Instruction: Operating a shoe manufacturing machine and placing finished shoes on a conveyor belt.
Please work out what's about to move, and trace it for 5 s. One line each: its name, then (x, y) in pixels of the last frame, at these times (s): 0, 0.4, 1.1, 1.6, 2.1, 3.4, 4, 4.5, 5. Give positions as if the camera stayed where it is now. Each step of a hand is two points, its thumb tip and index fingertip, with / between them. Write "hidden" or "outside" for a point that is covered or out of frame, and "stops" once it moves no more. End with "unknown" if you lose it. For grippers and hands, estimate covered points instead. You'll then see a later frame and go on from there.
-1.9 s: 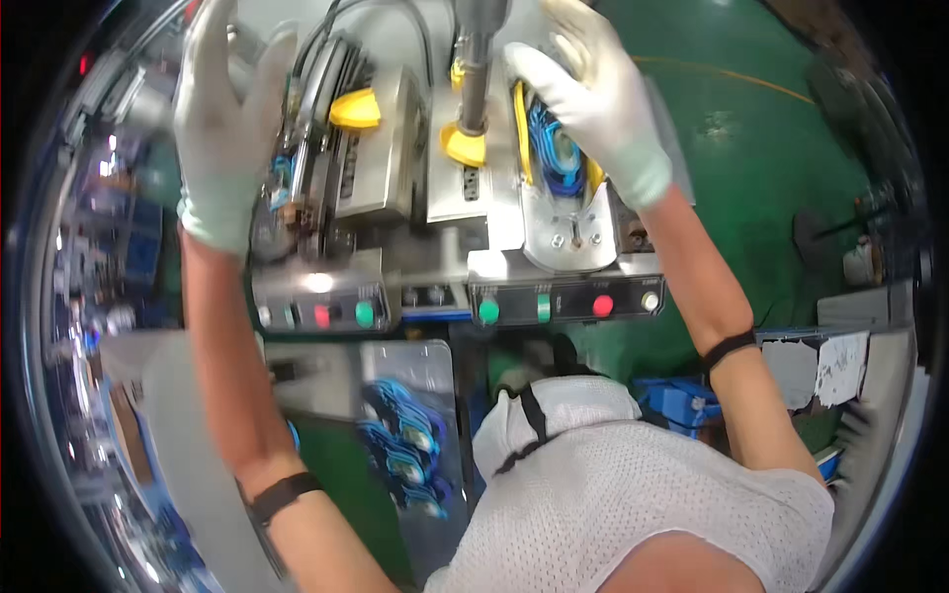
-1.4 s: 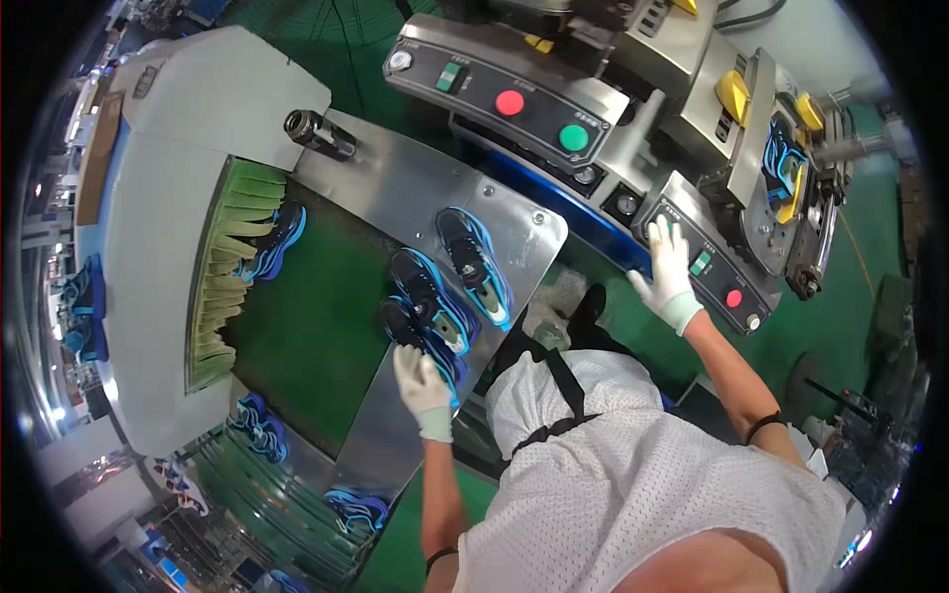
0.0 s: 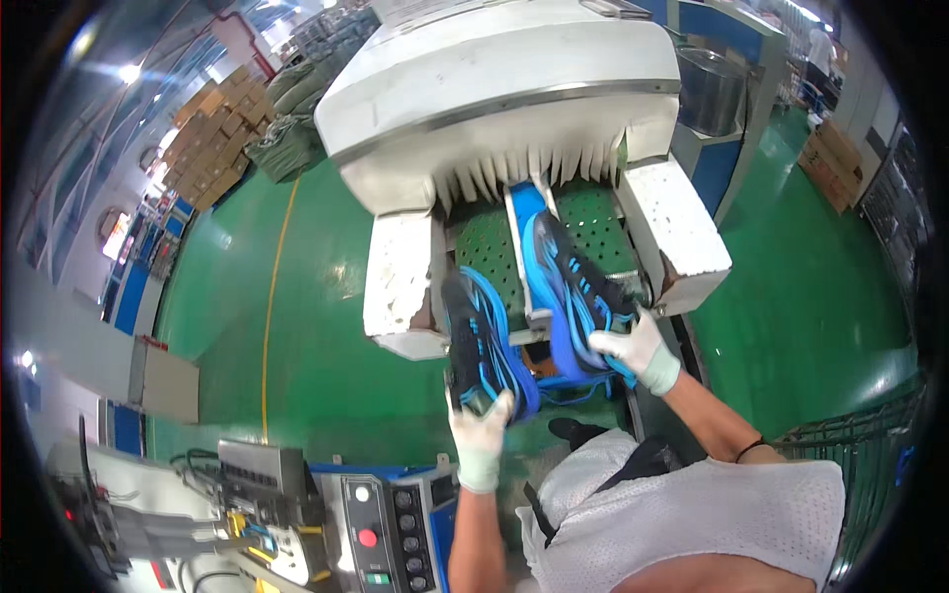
black and blue sneaker: (483, 344) (469, 204) hidden hidden hidden hidden hidden hidden hidden
black and blue sneaker: (575, 296) (583, 189) hidden hidden hidden hidden hidden hidden hidden
left hand: (508, 395)/(479, 371) (487, 215)/(448, 197) outside outside outside outside outside outside outside
right hand: (593, 341)/(594, 308) (571, 179)/(596, 159) (495, 491)/(481, 483) (486, 477)/(481, 464) outside outside outside outside outside

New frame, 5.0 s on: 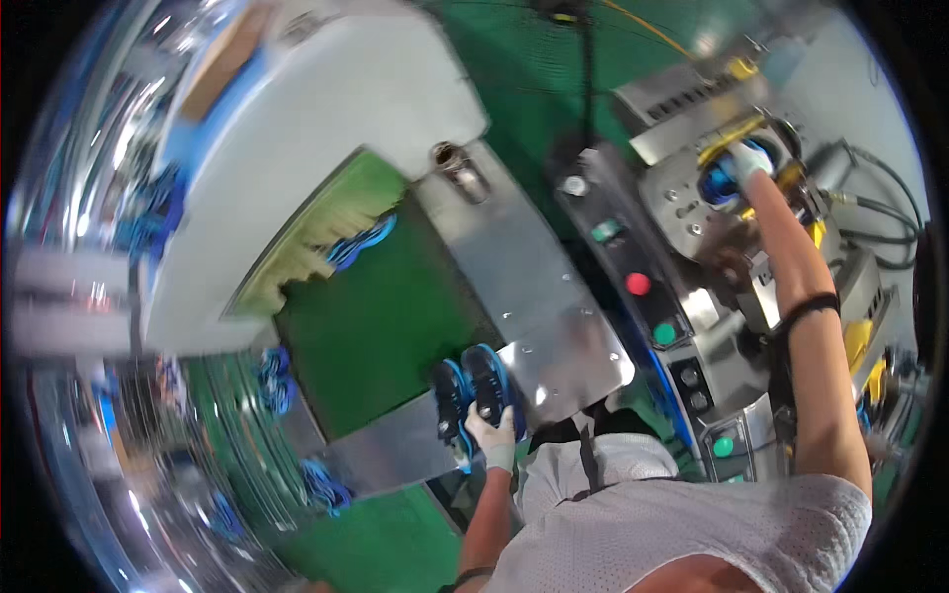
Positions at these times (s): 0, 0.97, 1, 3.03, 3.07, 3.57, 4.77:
black and blue sneaker: hidden hidden hidden (816, 398) (813, 404) (516, 460) (423, 401)
black and blue sneaker: (734, 172) (754, 149) stops
black and blue sneaker: (360, 242) (364, 233) (366, 234) (774, 555) (782, 547) (814, 379) hidden
left hand: (508, 410)/(473, 403) (363, 250)/(353, 228) (363, 250)/(354, 230) (814, 387)/(817, 372) (806, 398)/(811, 379) (475, 476)/(462, 444) (350, 234)/(344, 212)
right hand: (725, 143)/(726, 150) (623, 423)/(651, 394) (617, 433)/(645, 407) (736, 558)/(748, 547) (747, 551)/(756, 540) (814, 377)/(813, 382) (649, 476)/(680, 457)

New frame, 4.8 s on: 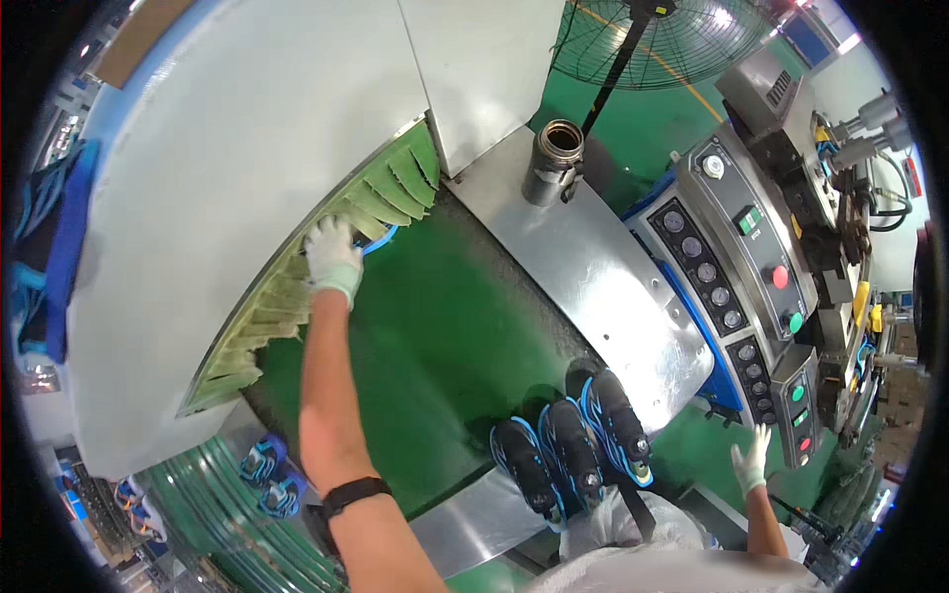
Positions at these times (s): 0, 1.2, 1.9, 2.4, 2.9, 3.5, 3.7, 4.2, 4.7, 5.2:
black and blue sneaker: (826, 153) (826, 153) (826, 153) (826, 153) (826, 153) (826, 153) (826, 153) (826, 153) (806, 182) (784, 168)
black and blue sneaker: (363, 237) (794, 435) (838, 366) (813, 365) (812, 369) (852, 379) (871, 385) (872, 394) (856, 396) (856, 372)
left hand: (356, 259)/(342, 227) (733, 414)/(733, 366) (752, 369)/(741, 345) (691, 398)/(677, 380) (642, 387)/(628, 379) (642, 401)/(636, 393) (649, 384)/(641, 372) (769, 286)/(751, 253) (784, 175)/(775, 135) (781, 161)/(764, 125)
right hand: (735, 451)/(758, 424) (760, 431)/(729, 432) (837, 406)/(826, 380) (822, 399)/(811, 375) (819, 410)/(812, 386) (835, 412)/(827, 389) (854, 409)/(853, 381) (859, 423)/(857, 402) (840, 437)/(835, 410) (843, 411)/(834, 384)

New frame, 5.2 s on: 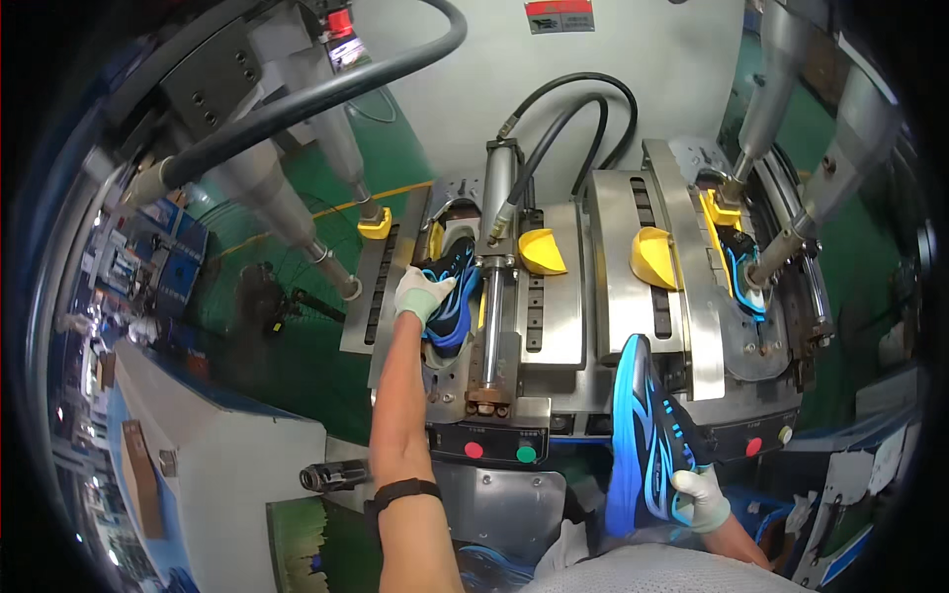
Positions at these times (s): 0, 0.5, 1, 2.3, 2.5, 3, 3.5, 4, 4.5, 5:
black and blue sneaker: (451, 294) (387, 482) outside outside stops
black and blue sneaker: (744, 276) (744, 276) (744, 276) (744, 276) (744, 276) (744, 276) (744, 276) (744, 276) (700, 280) (677, 473)
black and blue sneaker: (649, 437) (440, 334) (489, 250) (424, 279) stops
black and blue sneaker: hidden hidden hidden (330, 592) outside outside outside (768, 499) (803, 471) (741, 316)
left hand: (451, 283)/(416, 272) (396, 510)/(366, 498) outside outside outside outside outside (726, 360)/(708, 326) (688, 278)/(665, 253) (627, 515)/(612, 487)
right hand: (673, 478)/(666, 433) (466, 302)/(461, 306) (458, 248)/(467, 249) (505, 585)/(490, 565) outside/(480, 574) (520, 588)/(514, 568) outside/(523, 580) (765, 533)/(748, 521) (793, 512)/(778, 498) (757, 310)/(747, 303)

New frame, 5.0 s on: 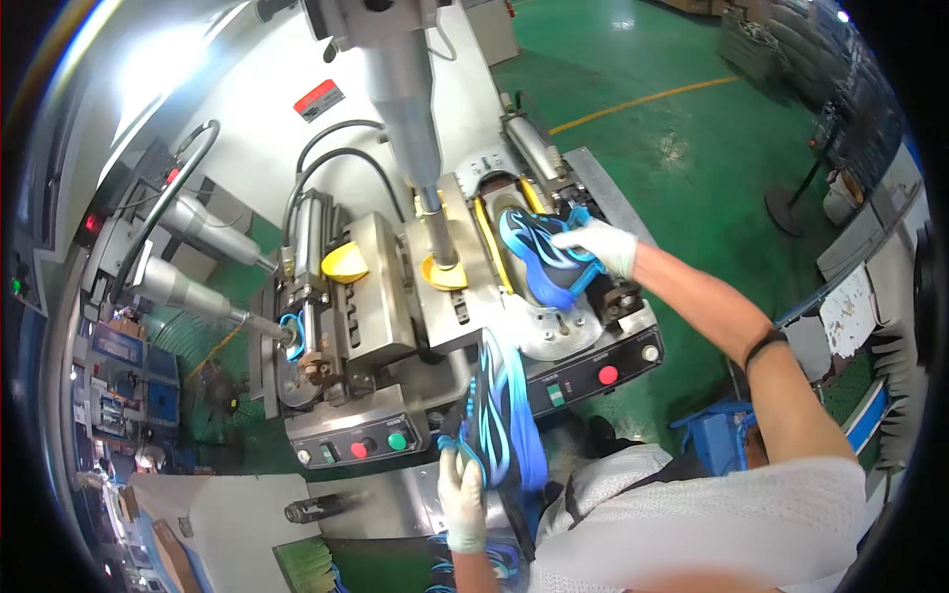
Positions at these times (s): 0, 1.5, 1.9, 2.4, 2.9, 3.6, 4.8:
black and blue sneaker: (500, 415) outside stops
black and blue sneaker: (549, 256) (521, 220) stops
black and blue sneaker: outside outside (335, 576) (396, 587) outside (459, 382) (458, 425)
left hand: (474, 463)/(462, 442) outside (342, 579)/(329, 575) (401, 589)/(389, 590) (375, 580)/(359, 562) (384, 510)/(370, 502) (505, 567)/(501, 546)
right hand: (554, 244)/(555, 241) (557, 430)/(530, 405) (630, 449)/(629, 415) (546, 508)/(551, 484) (404, 566)/(408, 585) (518, 407)/(492, 409) (511, 453)/(488, 419)

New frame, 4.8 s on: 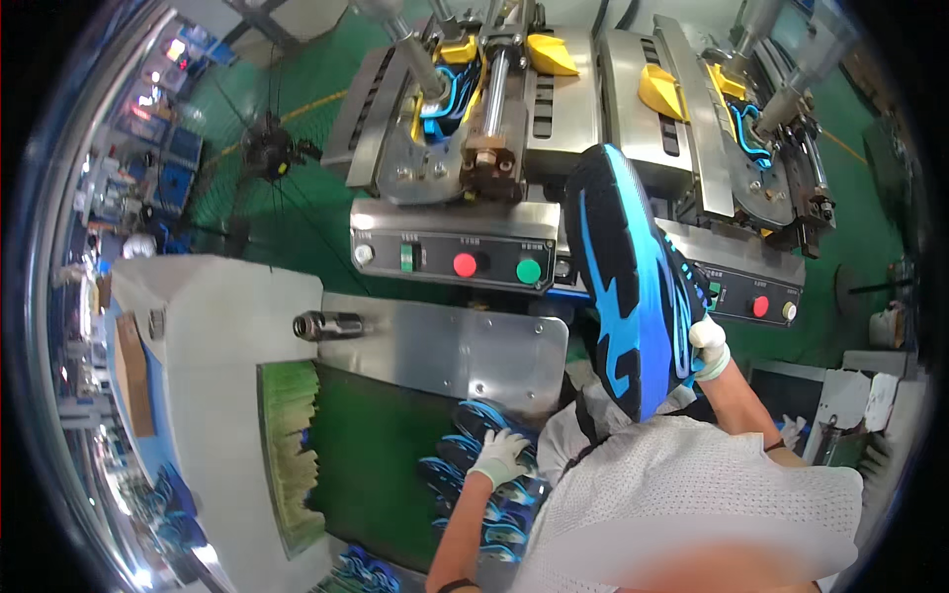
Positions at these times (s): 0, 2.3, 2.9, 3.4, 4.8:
black and blue sneaker: (448, 101) (451, 435) (445, 574) (469, 557) (444, 557)
black and blue sneaker: (630, 282) (484, 109) (457, 108) (457, 108) hidden
left hand: (523, 464)/(527, 437) (477, 458)/(451, 469) (463, 572)/(460, 588) (483, 554)/(471, 560) (319, 490)/(314, 493)
right hand: (687, 338)/(655, 290) (455, 112)/(464, 116) (552, 268)/(516, 229) (572, 312)/(549, 280) (467, 500)/(443, 472)

